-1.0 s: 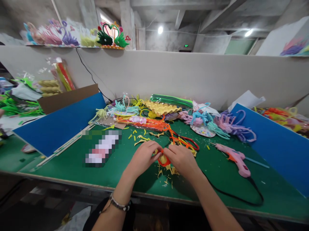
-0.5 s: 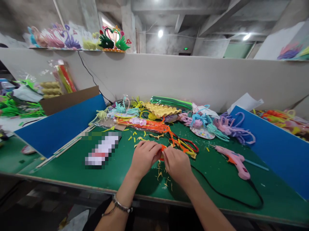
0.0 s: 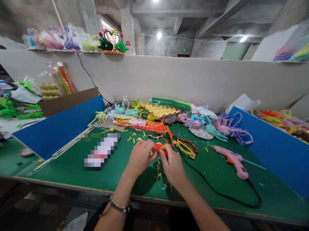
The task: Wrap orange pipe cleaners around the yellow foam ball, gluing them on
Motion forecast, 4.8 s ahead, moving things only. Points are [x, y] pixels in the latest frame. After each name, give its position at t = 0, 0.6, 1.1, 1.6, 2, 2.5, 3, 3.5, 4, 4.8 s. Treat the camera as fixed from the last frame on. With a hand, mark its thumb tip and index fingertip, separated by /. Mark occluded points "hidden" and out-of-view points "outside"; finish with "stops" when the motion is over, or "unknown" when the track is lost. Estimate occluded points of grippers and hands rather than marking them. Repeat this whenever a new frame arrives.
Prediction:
yellow foam ball wrapped in orange: [157, 150] [155, 164] [158, 157] [158, 152] [160, 161] [158, 149] [157, 158] [154, 160] [151, 150] [150, 149]
long orange pipe cleaner: [164, 151] [155, 156] [161, 154] [195, 162] [200, 143] [164, 172] [162, 153] [162, 157] [162, 168] [161, 152]
left hand: [155, 148]/[155, 154] [151, 157]/[148, 160] [156, 151]/[155, 160] [160, 152]/[156, 160] [155, 154]/[153, 159] [162, 151]/[160, 157] [160, 156]/[161, 157] [160, 159]/[161, 161] [158, 153]/[159, 156] [155, 149]/[158, 152]
right hand: [161, 149]/[158, 154] [160, 156]/[156, 154] [166, 156]/[164, 162] [163, 151]/[165, 163] [165, 157]/[160, 155] [166, 148]/[168, 158] [164, 158]/[161, 162] [164, 159]/[162, 161] [161, 154]/[164, 165] [163, 154]/[161, 156]

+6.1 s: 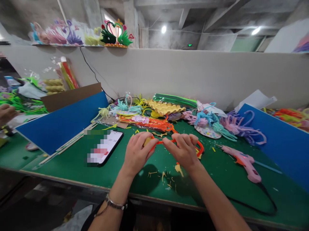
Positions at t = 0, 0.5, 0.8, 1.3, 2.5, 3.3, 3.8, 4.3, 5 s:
yellow foam ball wrapped in orange: [149, 142] [146, 140] [146, 145] [156, 162] [132, 138] [145, 137] [159, 143] stops
long orange pipe cleaner: [199, 145] [206, 122] [187, 122] [173, 127] [143, 112] [137, 114] [174, 99] [161, 79] [163, 78]
pink hot glue gun: [242, 159] [242, 159] [242, 159] [242, 159] [250, 160] [259, 132] [180, 135] [178, 136] [181, 137]
left hand: [153, 143]/[158, 139] [148, 140]/[145, 121] [148, 140]/[152, 131] [159, 151]/[164, 151] [129, 132]/[138, 125] [142, 133]/[149, 131] [153, 136]/[157, 135] [156, 139]/[161, 136] [154, 138]/[160, 134]
right hand: [167, 140]/[164, 141] [176, 126]/[173, 128] [192, 117]/[187, 119] [181, 115]/[178, 118] [234, 157]/[241, 163] [232, 138]/[248, 135] [189, 145]/[200, 132] stops

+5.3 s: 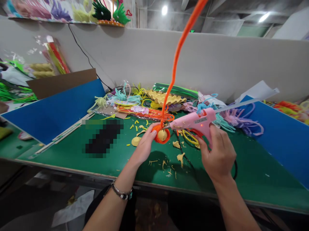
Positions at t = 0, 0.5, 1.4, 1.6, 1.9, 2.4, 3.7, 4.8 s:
yellow foam ball wrapped in orange: [162, 135] [162, 135] [162, 135] [162, 134] [162, 134] [161, 133] [159, 130] [158, 129]
long orange pipe cleaner: [175, 62] [173, 61] [146, 62] [152, 63] [148, 63] [122, 67] [103, 70] [90, 75]
left hand: [157, 129]/[162, 124] [157, 130]/[162, 125] [157, 130]/[163, 125] [158, 130]/[163, 125] [159, 131]/[163, 124] [158, 130]/[161, 123] [158, 130]/[154, 122] [158, 129]/[154, 123]

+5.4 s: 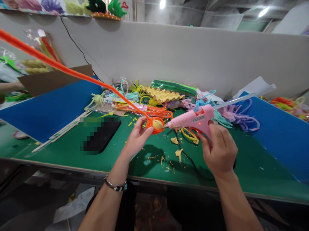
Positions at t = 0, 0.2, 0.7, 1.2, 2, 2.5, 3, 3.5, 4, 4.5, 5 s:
yellow foam ball wrapped in orange: [157, 125] [157, 125] [157, 126] [158, 127] [159, 128] [160, 129] [161, 130] [156, 127] [156, 128] [157, 129] [182, 149]
long orange pipe cleaner: [82, 76] [80, 79] [80, 81] [88, 72] [99, 66] [100, 68] [108, 69] [126, 68] [170, 55] [174, 55] [137, 57]
pink hot glue gun: [195, 119] [195, 119] [195, 119] [194, 120] [194, 119] [194, 119] [194, 119] [213, 117] [216, 126] [218, 132] [204, 121]
left hand: [156, 126]/[152, 120] [156, 127]/[152, 120] [158, 127]/[153, 120] [158, 128]/[154, 121] [159, 130]/[154, 122] [160, 132]/[155, 123] [161, 134]/[155, 124] [157, 130]/[151, 122] [158, 128]/[152, 123] [159, 130]/[153, 124] [173, 140]/[182, 138]
right hand: [197, 132]/[205, 119] [198, 132]/[204, 118] [200, 133]/[204, 119] [190, 134]/[203, 120] [194, 133]/[203, 120] [195, 133]/[203, 119] [196, 133]/[203, 119] [205, 129]/[222, 117] unknown

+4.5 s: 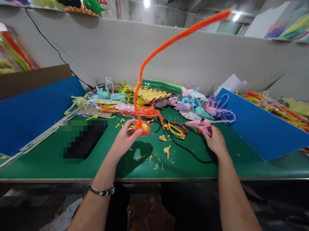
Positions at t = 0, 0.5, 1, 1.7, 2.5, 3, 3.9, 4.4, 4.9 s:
yellow foam ball wrapped in orange: [143, 128] [164, 145] [162, 137] [158, 134] [148, 145] [150, 140] [152, 142] [152, 138] [153, 137]
long orange pipe cleaner: [154, 54] [111, 56] [126, 92] [116, 75] [207, 99] [160, 132] [178, 180] [171, 176] [171, 173]
pink hot glue gun: [201, 126] [187, 117] [178, 117] [201, 123] [198, 125] stops
left hand: [145, 129]/[139, 124] [155, 137]/[165, 135] [154, 130]/[168, 130] [155, 130]/[157, 128] [148, 132]/[155, 137] [147, 132]/[151, 132] [151, 144]/[148, 137] [149, 143]/[158, 129] [151, 144]/[159, 130]
right hand: [203, 133]/[203, 130] [188, 125]/[192, 123] [178, 129]/[181, 126] [199, 128]/[202, 126] [166, 132]/[154, 128] [168, 137]/[161, 136] [167, 141]/[156, 139] [160, 141]/[158, 140] [160, 141]/[159, 141]

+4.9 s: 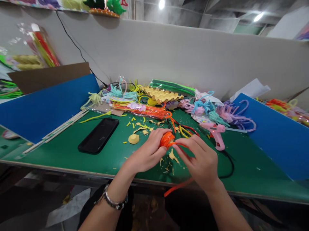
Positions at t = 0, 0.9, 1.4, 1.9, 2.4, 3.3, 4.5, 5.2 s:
yellow foam ball wrapped in orange: [167, 140] [170, 143] [169, 143] [170, 145] [173, 149] [170, 151] [169, 146] [171, 149]
long orange pipe cleaner: [188, 182] [189, 187] [193, 187] [197, 188] [196, 184] [194, 185] [196, 183] [192, 178]
left hand: [164, 146]/[173, 133] [171, 151]/[176, 137] [168, 148]/[175, 139] [166, 152]/[173, 136] [167, 156]/[174, 137] [170, 149]/[173, 141] [167, 145]/[173, 134] [171, 145]/[176, 141]
right hand: [176, 144]/[175, 145] [176, 142]/[179, 148] [178, 142]/[178, 142] [183, 143]/[178, 144] [186, 141]/[178, 142] [181, 145]/[172, 148] [182, 143]/[175, 144] [181, 142]/[178, 143]

